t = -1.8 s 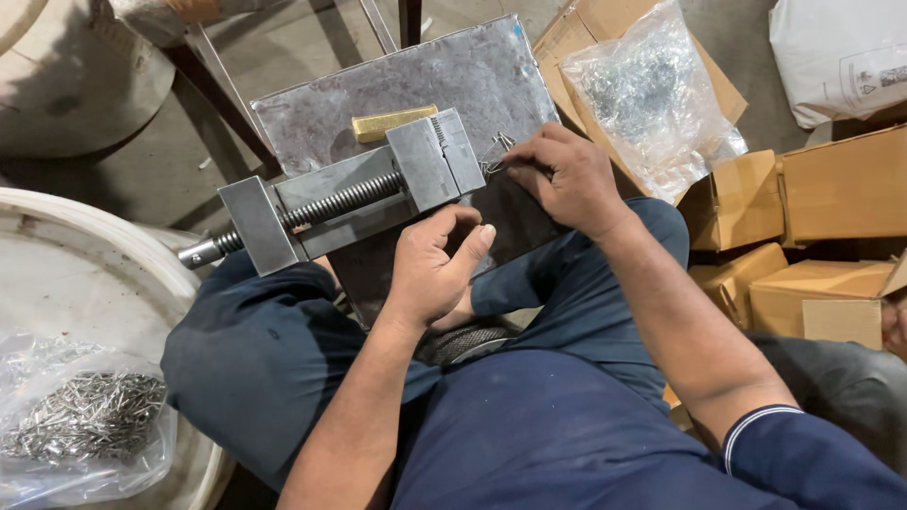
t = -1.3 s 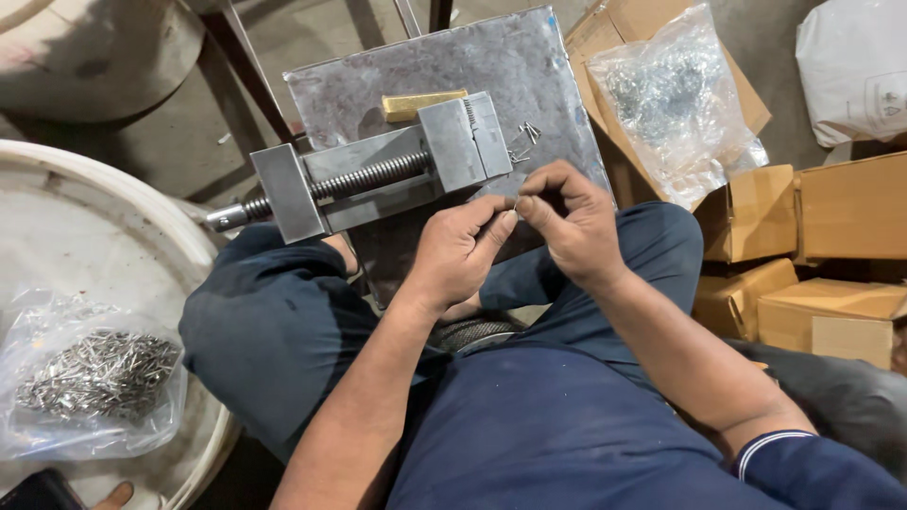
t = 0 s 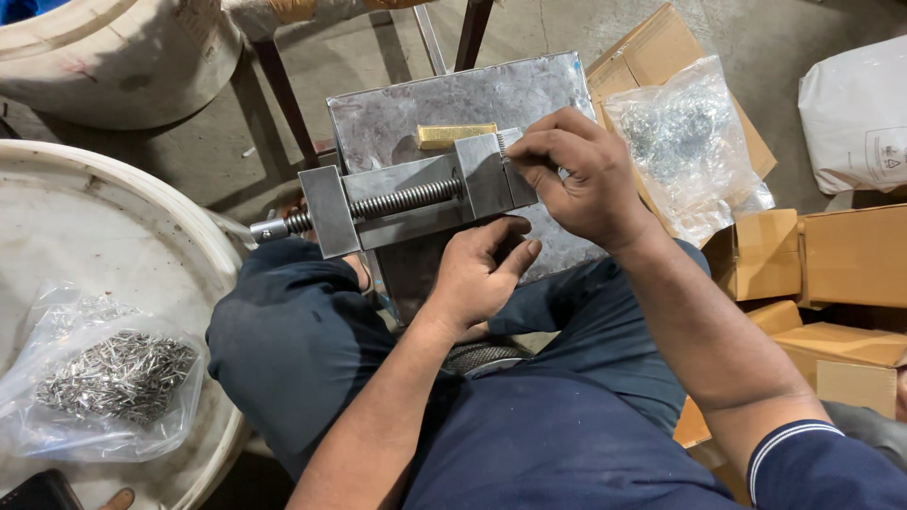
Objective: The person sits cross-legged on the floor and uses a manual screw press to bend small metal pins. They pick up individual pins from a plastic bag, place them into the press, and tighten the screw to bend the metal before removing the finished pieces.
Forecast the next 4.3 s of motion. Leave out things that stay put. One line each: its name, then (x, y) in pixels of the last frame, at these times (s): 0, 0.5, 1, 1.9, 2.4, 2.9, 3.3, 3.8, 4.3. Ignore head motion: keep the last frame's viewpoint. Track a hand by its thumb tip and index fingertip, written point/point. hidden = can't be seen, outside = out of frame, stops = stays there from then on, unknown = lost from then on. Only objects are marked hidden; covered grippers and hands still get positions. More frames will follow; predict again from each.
left hand: (537, 247)/(530, 233) (531, 243)/(526, 227) (534, 246)/(526, 231) (535, 247)/(529, 233) (536, 252)/(531, 235) (537, 249)/(530, 233) (538, 249)/(533, 235) (525, 243)/(522, 232) (521, 241)/(510, 231)
right hand: (521, 162)/(515, 148) (567, 175)/(567, 165) (529, 179)/(521, 162) (507, 169)/(516, 159) (509, 166)/(520, 154) (511, 168)/(522, 144) (507, 161)/(518, 139) (582, 182)/(581, 168) (552, 219)/(545, 195)

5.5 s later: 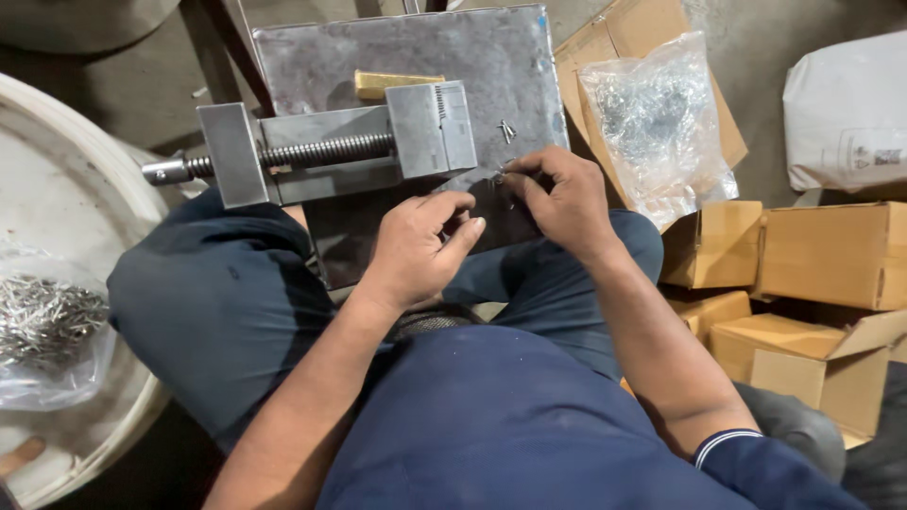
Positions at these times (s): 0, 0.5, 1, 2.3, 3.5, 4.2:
small metal pin: (500, 174) (489, 205) (484, 160) hidden hidden hidden
small metal pin: hidden hidden hidden hidden (499, 179) (477, 201)
left hand: (479, 227)/(471, 207) (475, 213)/(471, 196) (465, 196)/(469, 190) (470, 210)/(462, 185) (464, 217)/(458, 198) (470, 210)/(469, 208)
right hand: (512, 180)/(515, 168) (506, 196)/(503, 205) (488, 157)/(494, 149) (498, 206)/(509, 180) (509, 180)/(505, 183) (489, 199)/(489, 195)

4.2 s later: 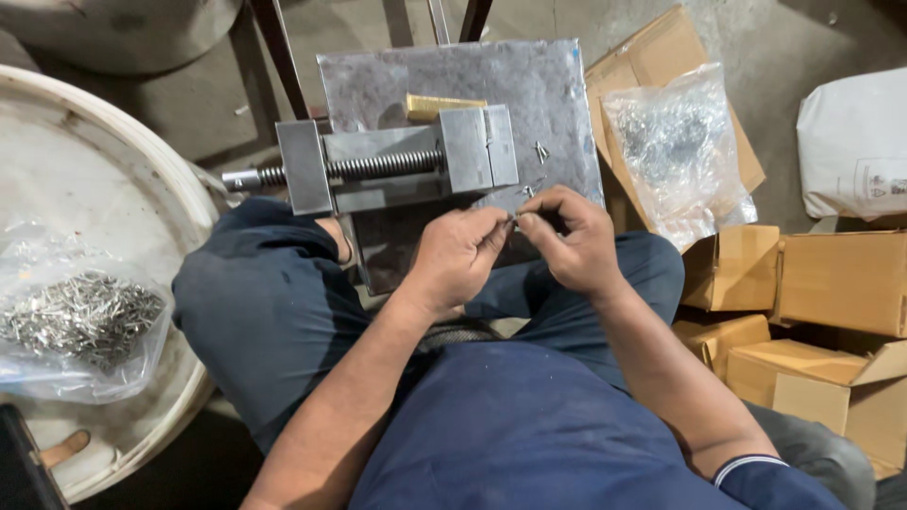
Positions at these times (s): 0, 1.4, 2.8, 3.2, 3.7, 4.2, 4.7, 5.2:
small metal pin: hidden hidden hidden hidden (520, 189) (513, 198) (508, 211) (493, 149)
left hand: (508, 227)/(506, 225) (509, 229)/(504, 207) (527, 233)/(519, 212) (527, 235)/(519, 217) (511, 228)/(504, 202) (511, 214)/(505, 203) (503, 217)/(503, 221) (505, 210)/(501, 206)
right hand: (524, 217)/(524, 212) (566, 158)/(569, 148) (557, 206)/(562, 189) (558, 209)/(567, 200) (530, 198)/(528, 194) (531, 197)/(526, 201) (520, 213)/(521, 206) (503, 151)/(507, 144)

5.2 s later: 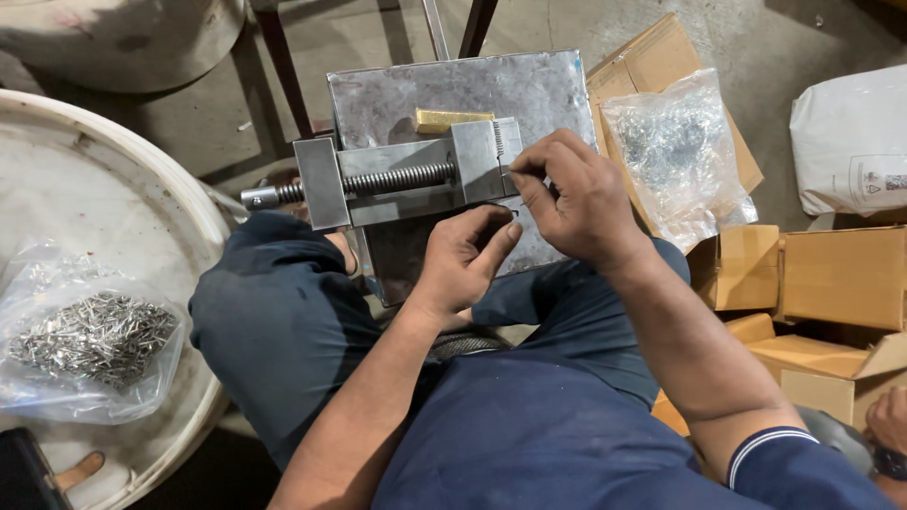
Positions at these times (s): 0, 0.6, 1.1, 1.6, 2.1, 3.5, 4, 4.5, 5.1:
small metal pin: hidden (514, 210) (512, 224) (525, 222) (512, 180) hidden hidden hidden hidden
right hand: (515, 176)/(519, 169) (533, 228)/(528, 211) (526, 226)/(527, 217) (534, 222)/(540, 216) (522, 181)/(524, 172) (607, 215)/(605, 198) (664, 242)/(671, 227) (588, 205)/(587, 197) (569, 213)/(572, 203)

